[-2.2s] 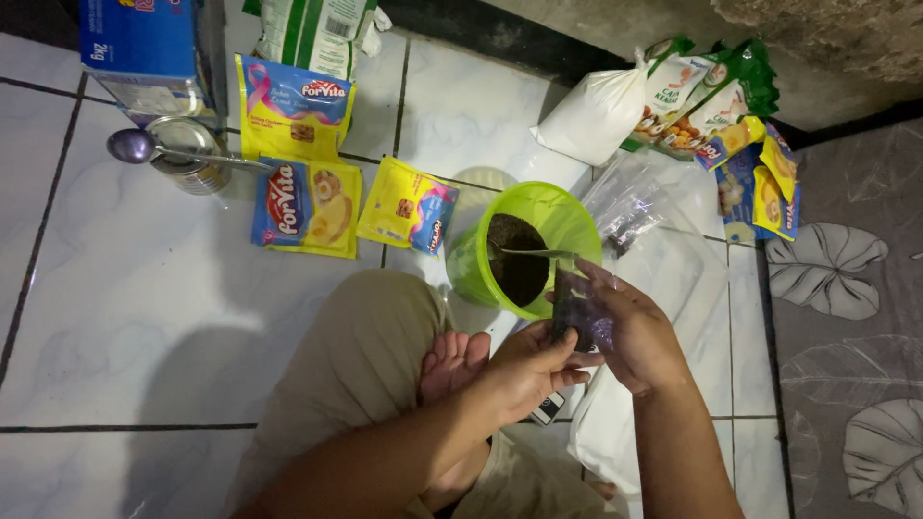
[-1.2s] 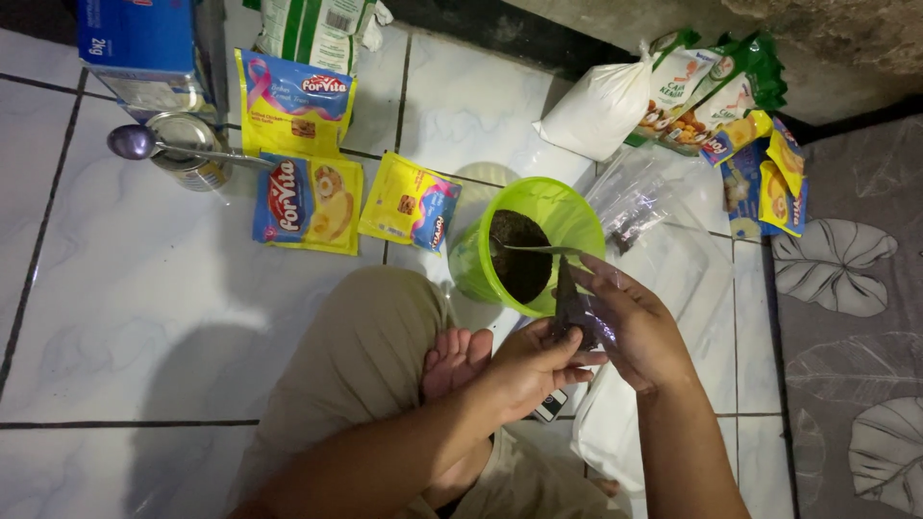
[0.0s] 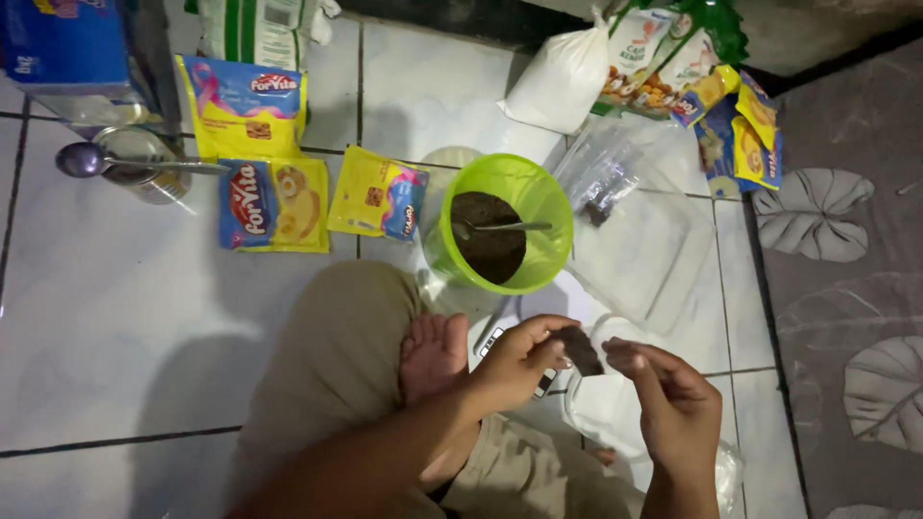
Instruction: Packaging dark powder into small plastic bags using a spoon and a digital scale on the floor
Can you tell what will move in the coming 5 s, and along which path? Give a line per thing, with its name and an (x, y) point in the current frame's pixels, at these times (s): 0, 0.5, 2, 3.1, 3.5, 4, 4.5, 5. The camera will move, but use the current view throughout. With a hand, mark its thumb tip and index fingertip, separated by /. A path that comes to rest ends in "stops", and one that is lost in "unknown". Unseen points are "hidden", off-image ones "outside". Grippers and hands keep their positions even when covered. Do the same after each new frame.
small clear plastic bag of dark powder: (586, 350) (571, 322) (563, 311) (563, 311) (564, 311) (579, 312) (597, 348) (573, 296)
left hand: (560, 342)/(578, 325) (539, 424)/(539, 426) (518, 435)/(519, 430) (520, 434)/(519, 431) (518, 433)/(520, 430) (553, 389)/(545, 378) (573, 344)/(577, 327) (557, 314)/(561, 310)
right hand: (632, 354)/(621, 349) (607, 323)/(601, 321) (609, 340)/(604, 338) (608, 339)/(605, 337) (603, 337)/(598, 335) (607, 326)/(610, 324) (636, 334)/(647, 311) (578, 261)/(554, 248)

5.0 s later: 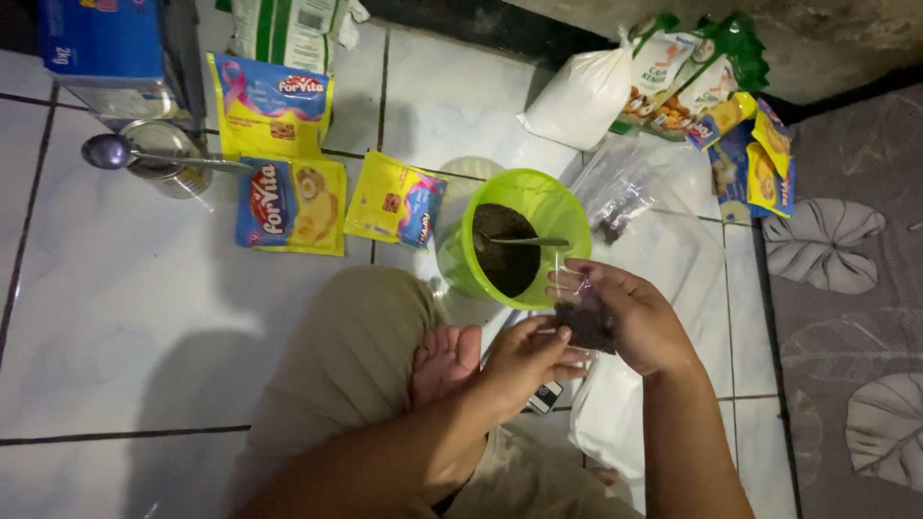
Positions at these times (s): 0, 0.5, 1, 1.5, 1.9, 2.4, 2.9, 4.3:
small clear plastic bag of dark powder: (584, 313) (577, 306) (576, 300) (592, 352) (609, 361) (569, 325) stops
left hand: (567, 330)/(570, 326) (568, 326)/(578, 326) (563, 327)/(573, 323) (575, 353)/(583, 336) (559, 352)/(558, 334) (565, 428)/(560, 416) (523, 450)/(519, 452) (540, 457)/(530, 446)
right hand: (593, 279)/(568, 264) (586, 271)/(567, 252) (605, 277)/(585, 258) (647, 370)/(644, 326) (657, 360)/(644, 350) (614, 323)/(605, 322) (632, 361)/(627, 356) (630, 360)/(624, 357)

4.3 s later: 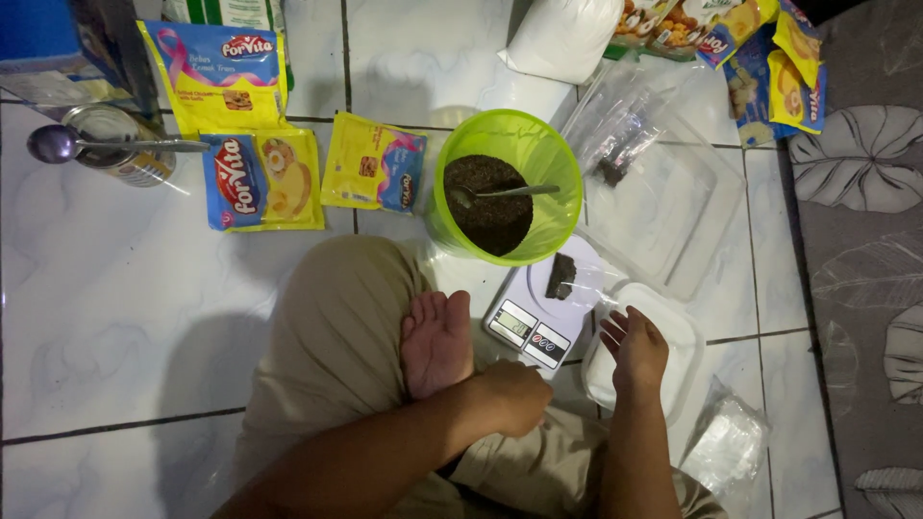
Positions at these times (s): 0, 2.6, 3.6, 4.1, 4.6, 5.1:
left hand: (539, 419)/(531, 408) (419, 365)/(412, 362) (444, 360)/(440, 349) (556, 419)/(534, 409) (540, 442)/(540, 446) (554, 437)/(537, 431)
right hand: (631, 313)/(626, 310) (645, 168)/(667, 149) (612, 192)/(662, 170) (676, 373)/(685, 367) (635, 374)/(657, 367) (640, 379)/(651, 371)

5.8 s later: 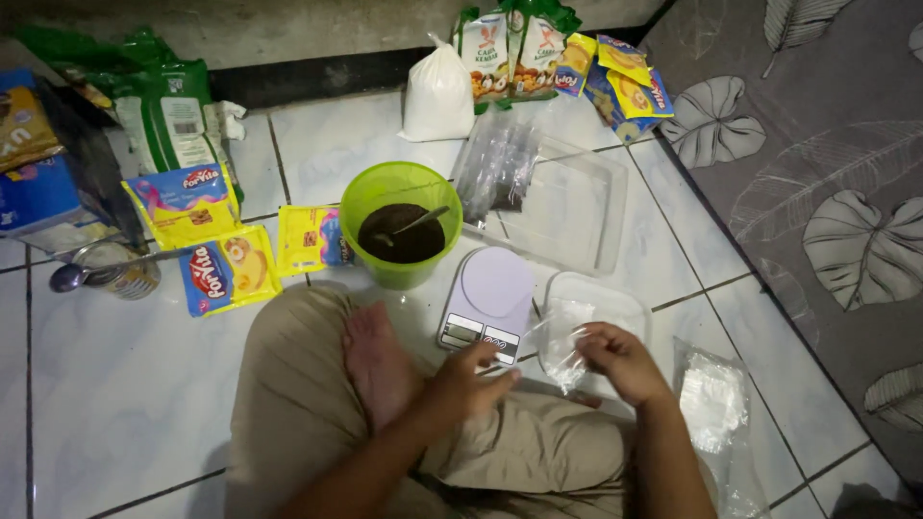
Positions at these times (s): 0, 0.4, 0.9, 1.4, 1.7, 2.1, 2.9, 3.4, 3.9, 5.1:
small clear plastic bag: (555, 350) (509, 354) (506, 351) (502, 344) (503, 344) (508, 345) (502, 348) (499, 350) (502, 332) (299, 167)
left hand: (516, 377)/(500, 363) (497, 349)/(485, 340) (496, 346)/(480, 337) (493, 339)/(479, 335) (496, 342)/(481, 337) (493, 337)/(478, 335) (501, 352)/(480, 321) (503, 360)/(504, 356) (488, 338)/(489, 334) (303, 173)/(296, 164)
right hand: (580, 345)/(578, 333) (527, 359)/(531, 328) (523, 355)/(526, 339) (518, 356)/(527, 330) (517, 358)/(523, 336) (531, 347)/(545, 322) (521, 349)/(510, 349) (511, 368)/(499, 357) (568, 347)/(544, 322) (421, 207)/(425, 212)

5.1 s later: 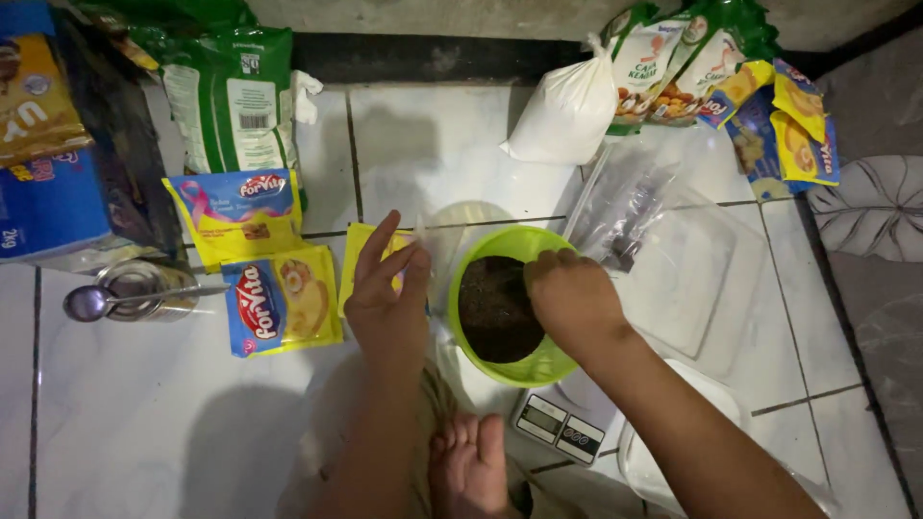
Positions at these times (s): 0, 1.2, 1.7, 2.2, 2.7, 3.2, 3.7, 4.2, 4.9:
small clear plastic bag: (424, 257) (500, 310) (509, 315) (502, 302) (494, 296) (493, 293) (502, 306) stops
metal spoon: (519, 288) (558, 318) (593, 317) (553, 299) (539, 297) (510, 299) (559, 315) (586, 293) (613, 271)
left hand: (423, 258)/(416, 244) (475, 309)/(480, 305) (503, 320)/(505, 316) (501, 308)/(505, 301) (471, 295)/(476, 289) (475, 293)/(477, 284) (479, 305)/(482, 297) (490, 309)/(493, 301) (493, 305)/(494, 295)
right hand: (542, 288)/(544, 293) (573, 329)/(570, 316) (612, 324)/(616, 320) (600, 312)/(608, 325) (577, 306)/(578, 315) (490, 312)/(499, 306) (578, 323)/(575, 315) (605, 302)/(614, 299) (671, 306)/(660, 300)

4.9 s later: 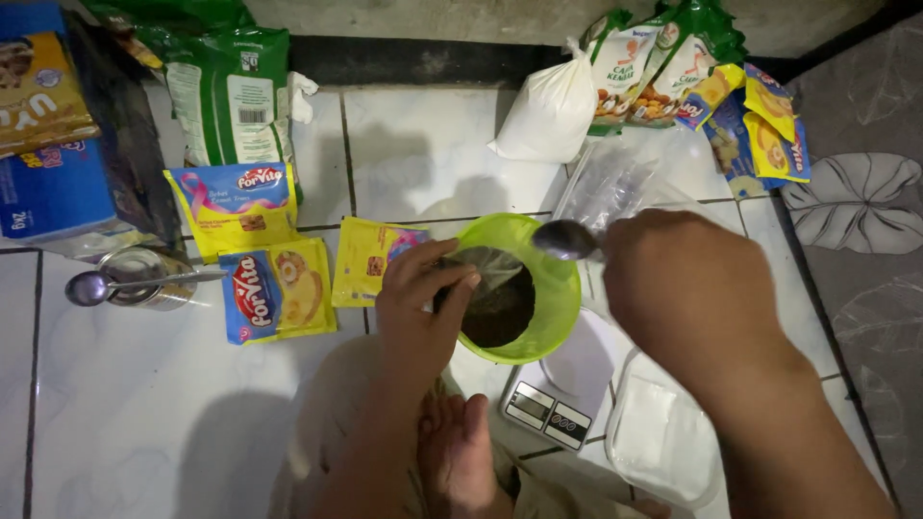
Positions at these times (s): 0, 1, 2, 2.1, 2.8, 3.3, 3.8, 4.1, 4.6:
small clear plastic bag: (482, 274) (483, 274) (519, 310) (515, 306) (691, 437) (621, 402) (602, 377) (590, 373) (592, 380)
metal spoon: (584, 244) (521, 292) stops
left hand: (471, 274)/(473, 265) (497, 284)/(497, 273) (507, 297)/(512, 286) (512, 305)/(514, 282) (523, 392)/(524, 379) (501, 462)/(500, 436) (517, 428)/(516, 425) (513, 435)/(510, 431) (512, 436)/(513, 425)
right hand: (633, 269)/(625, 266) (505, 301)/(509, 261) (546, 308)/(542, 294) (551, 307)/(548, 293) (728, 435)/(718, 432) (662, 411)/(649, 410) (634, 394)/(631, 381) (622, 392)/(621, 380) (633, 400)/(638, 389)

